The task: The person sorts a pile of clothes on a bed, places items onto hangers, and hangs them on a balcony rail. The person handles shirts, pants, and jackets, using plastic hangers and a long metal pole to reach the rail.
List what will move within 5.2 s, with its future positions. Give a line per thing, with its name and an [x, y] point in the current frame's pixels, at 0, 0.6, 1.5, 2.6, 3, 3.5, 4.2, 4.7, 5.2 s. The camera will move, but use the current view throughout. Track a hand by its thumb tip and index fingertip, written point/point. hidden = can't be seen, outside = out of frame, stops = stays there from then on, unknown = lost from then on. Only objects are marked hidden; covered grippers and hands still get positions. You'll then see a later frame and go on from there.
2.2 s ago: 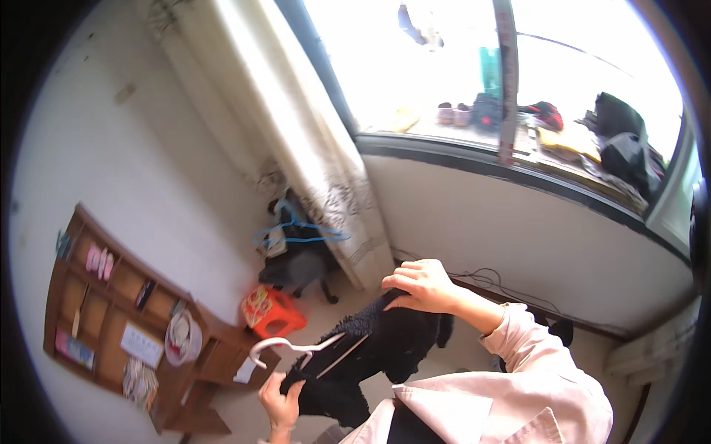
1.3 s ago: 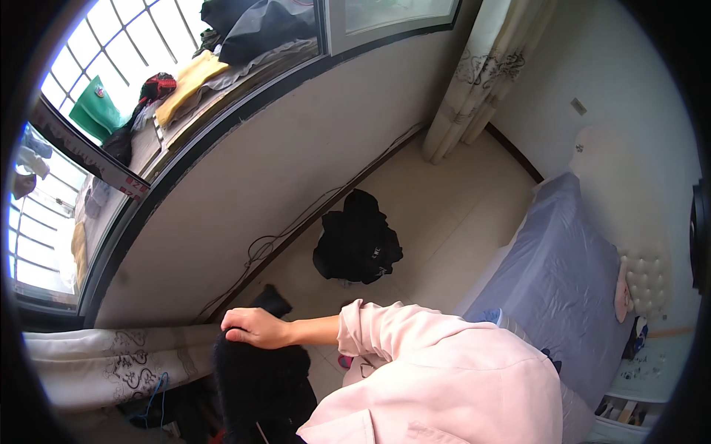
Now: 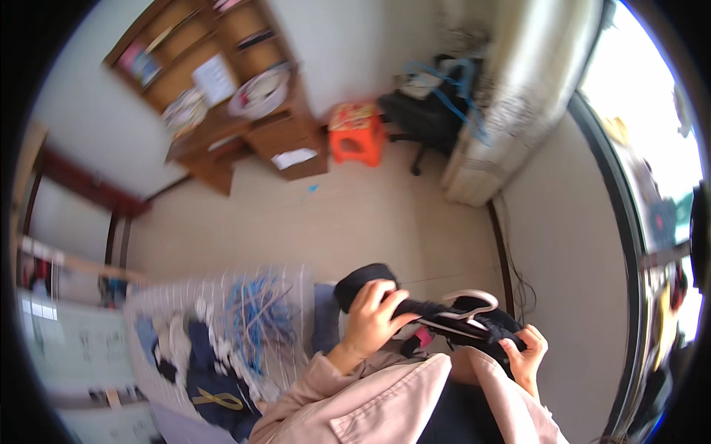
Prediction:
black fuzzy jacket: [428, 316] [392, 289] [426, 269] [463, 422] outside outside outside outside outside
pale pink plastic hanger: [461, 316] [470, 250] [476, 249] [471, 438] outside outside outside outside hidden
left hand: [414, 316]/[404, 296] [357, 317]/[353, 329] [271, 280]/[306, 250] [488, 431]/[483, 415] outside outside unknown
right hand: [497, 341]/[517, 341] [494, 287]/[495, 291] [499, 291]/[494, 306] [463, 422]/[455, 421] outside outside outside outside outside

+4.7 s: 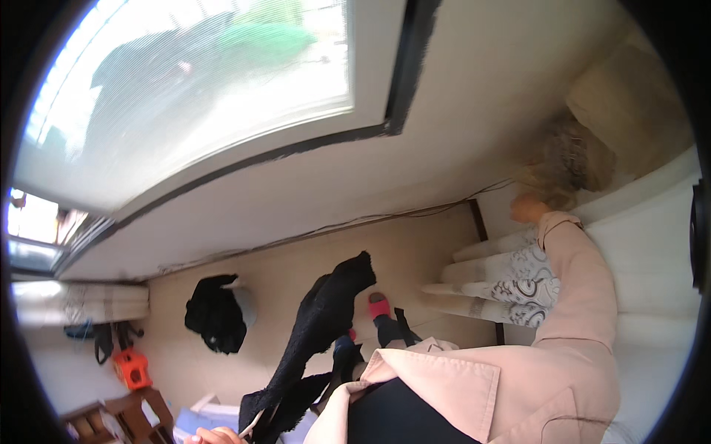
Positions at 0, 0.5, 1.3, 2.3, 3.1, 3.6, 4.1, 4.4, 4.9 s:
black fuzzy jacket: [306, 344] [274, 417] outside outside outside outside [129, 428] [114, 404] [105, 367]
pale pink plastic hanger: [250, 425] outside outside [111, 432] [117, 440] outside [115, 426] [106, 407] [106, 385]
cream patterned curtain: [611, 266] [401, 243] stops
left hand: outside/[195, 436] outside outside outside outside outside [133, 425]/[130, 425] [123, 407]/[113, 418] [107, 382]/[103, 380]
right hand: [514, 217]/[520, 211] [352, 283]/[340, 245] [228, 427]/[219, 426] [112, 434]/[108, 424] [118, 437]/[115, 433] [122, 443]/[123, 435] [121, 428]/[125, 421] [111, 408]/[115, 401] [102, 385]/[105, 379]

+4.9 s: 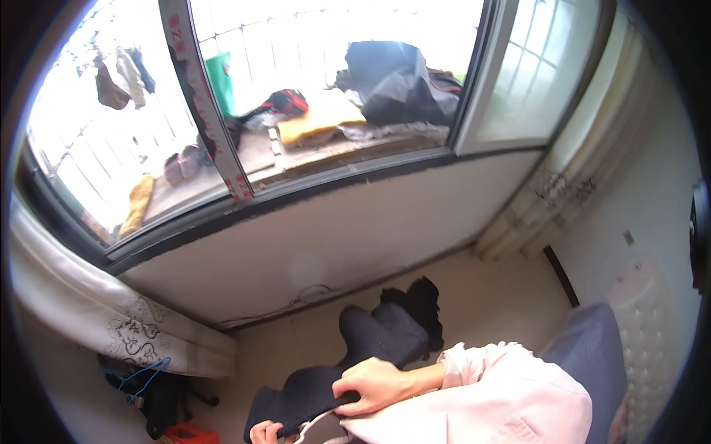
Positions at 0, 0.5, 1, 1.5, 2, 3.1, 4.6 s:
black fuzzy jacket: [333, 377] [338, 393] [308, 399] [315, 364] [294, 346] [273, 338] [406, 271]
pale pink plastic hanger: [313, 424] [300, 439] [351, 418] [325, 380] [323, 351] [296, 346] [481, 319]
cream patterned curtain: [100, 311] [100, 311] [100, 311] [71, 303] [82, 339] [65, 296] hidden
left hand: [286, 430]/[280, 425] [275, 438]/[264, 430] [302, 422]/[289, 413] [176, 331]/[162, 312] [158, 373]/[147, 364] [194, 332]/[192, 313] [392, 96]/[366, 71]
right hand: [342, 410]/[344, 396] [402, 394]/[399, 379] [390, 399]/[378, 386] [359, 390]/[370, 384] [328, 391]/[332, 381] [306, 386]/[321, 386] [489, 337]/[489, 352]

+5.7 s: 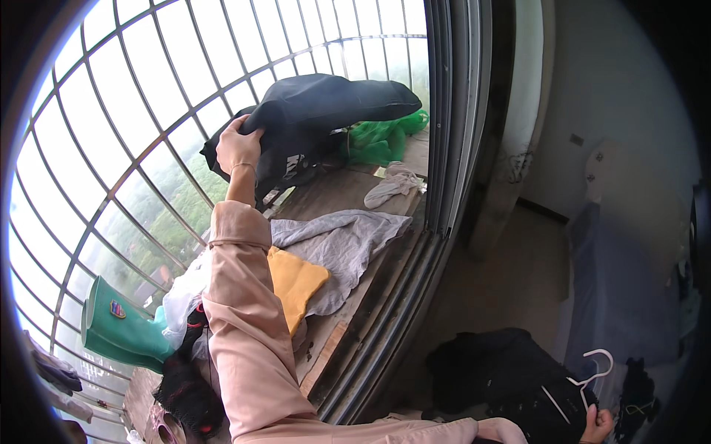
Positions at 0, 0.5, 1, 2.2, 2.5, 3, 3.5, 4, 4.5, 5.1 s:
black fuzzy jacket: [511, 383] [510, 378] [481, 371] [543, 391] [529, 422] [533, 435] outside [585, 431] [622, 389] [638, 374]
pale pink plastic hanger: [580, 386] [586, 378] hidden [527, 407] [514, 416] [515, 420] hidden hidden hidden hidden
navy hoodie with yellow drawstring: hidden hidden hidden [635, 394] [635, 394] [635, 394] [635, 394] [635, 394] [635, 394] [658, 346]
black waterproof sheet: [311, 117] [311, 130] [299, 183] stops
left hand: [259, 128]/[246, 117] [271, 140]/[261, 127] [401, 204]/[371, 153] [496, 392]/[505, 385] [487, 408]/[485, 399] [507, 400]/[503, 388] [561, 410]/[554, 402] [603, 394]/[584, 395] [634, 370]/[623, 371] [648, 357]/[641, 357]
right hand: [590, 406]/[590, 416] [596, 396]/[597, 409] [599, 370]/[604, 383] [559, 419]/[570, 408] [560, 431]/[572, 423] [548, 441]/[561, 437] outside [593, 442]/[587, 441] [627, 429]/[617, 440] [662, 342]/[662, 346]

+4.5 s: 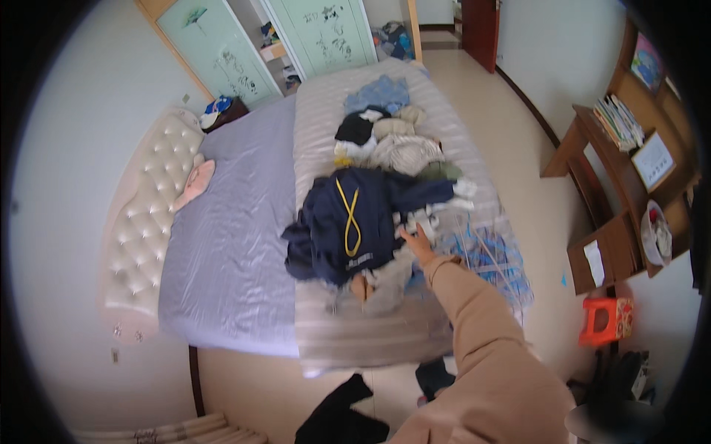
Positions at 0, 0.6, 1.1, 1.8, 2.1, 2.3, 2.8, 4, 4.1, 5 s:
black fuzzy jacket: [339, 422] [310, 347] [306, 348] [315, 399] outside outside hidden hidden hidden hidden
metal clothes pole: hidden [333, 189] [333, 189] [319, 189] [320, 250] [327, 281] [276, 324] outside outside hidden
navy hoodie with yellow drawstring: [350, 220] [276, 211] [271, 249] stops
left hand: [305, 441]/outside [279, 342]/[283, 360] [274, 357]/[280, 374] outside outside outside unknown
right hand: [403, 227]/[421, 222] [269, 207]/[275, 198] [338, 220]/[338, 223] [315, 181]/[314, 183] [307, 232]/[312, 236] [320, 308]/[329, 314] [382, 376]/[390, 372] outside outside unknown

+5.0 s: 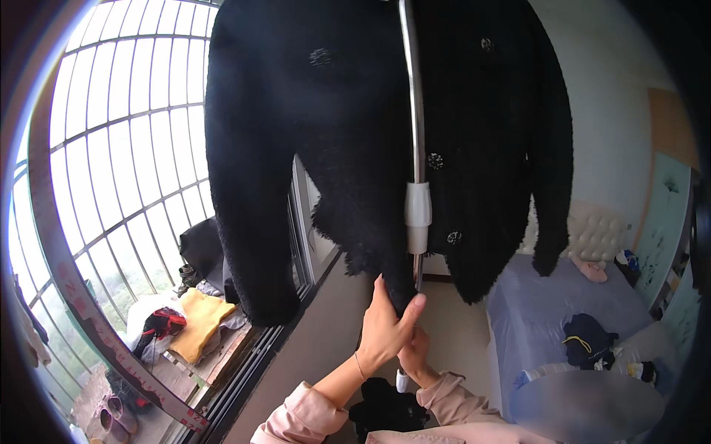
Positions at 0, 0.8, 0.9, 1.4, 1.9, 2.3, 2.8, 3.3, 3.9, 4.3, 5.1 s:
black fuzzy jacket: [383, 122] [380, 168] [382, 152] [380, 103] [383, 96] [403, 98] [462, 124] [461, 174] [380, 201] [367, 211] [303, 127]
metal clothes pole: [418, 189] [337, 348] [345, 330] [415, 118] [443, 106] [441, 291] [467, 292] [481, 296] [442, 286] [433, 277] [336, 144]
left hand: [420, 297]/[390, 277] [326, 259]/[325, 241] [328, 255]/[327, 234] [294, 219]/[306, 209] [342, 192]/[352, 190] [353, 187]/[368, 177] [373, 242]/[373, 243] [191, 247]/[191, 250] [136, 279]/[133, 282] [130, 267]/[134, 275] [178, 205]/[186, 205]
right hand: [401, 328]/[399, 324] [344, 320]/[340, 337] [354, 317]/[347, 334] [391, 305]/[375, 323] [405, 302]/[381, 327] [434, 308]/[400, 333] [456, 315]/[421, 337] [471, 313]/[447, 331] [426, 294]/[404, 308] [417, 282]/[395, 294] [346, 276]/[346, 289]

